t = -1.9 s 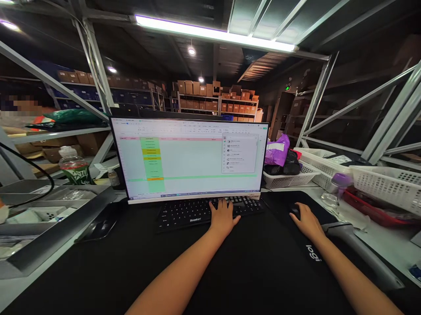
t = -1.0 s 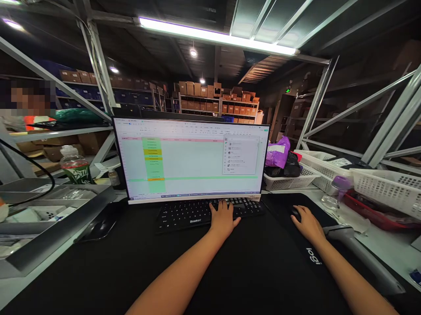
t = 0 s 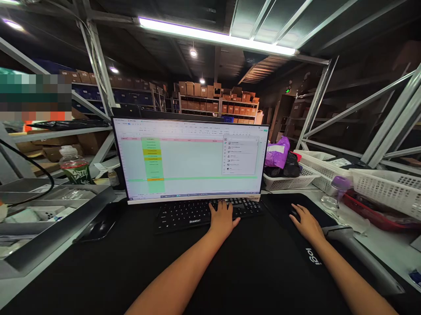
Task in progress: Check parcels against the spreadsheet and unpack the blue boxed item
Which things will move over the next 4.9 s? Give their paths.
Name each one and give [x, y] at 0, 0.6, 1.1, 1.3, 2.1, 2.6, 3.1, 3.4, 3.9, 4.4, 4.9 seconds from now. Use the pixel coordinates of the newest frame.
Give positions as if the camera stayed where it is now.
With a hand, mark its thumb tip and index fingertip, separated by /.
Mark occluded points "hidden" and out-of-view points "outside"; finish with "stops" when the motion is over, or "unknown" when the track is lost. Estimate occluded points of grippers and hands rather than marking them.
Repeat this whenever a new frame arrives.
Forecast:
left hand: [239, 216]/[230, 203] [239, 216]/[230, 204] [239, 216]/[230, 204] [239, 217]/[230, 204] [239, 217]/[230, 203] [239, 217]/[230, 203] [240, 220]/[231, 204] [224, 234]/[217, 214] [186, 234]/[179, 218] [185, 236]/[179, 221] [183, 236]/[179, 221]
right hand: [292, 214]/[292, 205] [292, 214]/[292, 206] [294, 216]/[294, 208] [294, 216]/[295, 208] [294, 215]/[296, 209] [294, 215]/[296, 209] [291, 218]/[292, 211] [290, 220]/[290, 213] stops

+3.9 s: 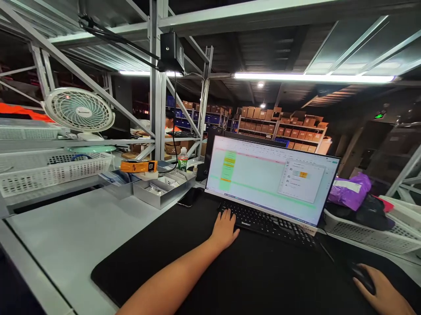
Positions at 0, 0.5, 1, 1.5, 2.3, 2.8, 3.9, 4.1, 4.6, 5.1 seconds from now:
right hand: [356, 277]/[359, 268] [355, 277]/[356, 268] [356, 277]/[355, 267] [361, 273]/[365, 266] [364, 276]/[362, 262] stops

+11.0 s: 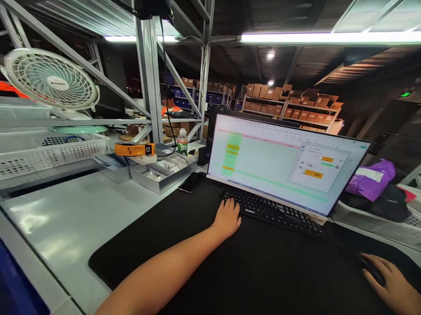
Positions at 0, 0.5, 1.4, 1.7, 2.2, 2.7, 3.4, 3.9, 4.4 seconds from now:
left hand: [239, 217]/[238, 204] [239, 217]/[238, 204] [247, 221]/[249, 209] [289, 239]/[286, 217] [297, 229]/[289, 209] [295, 227]/[287, 210] stops

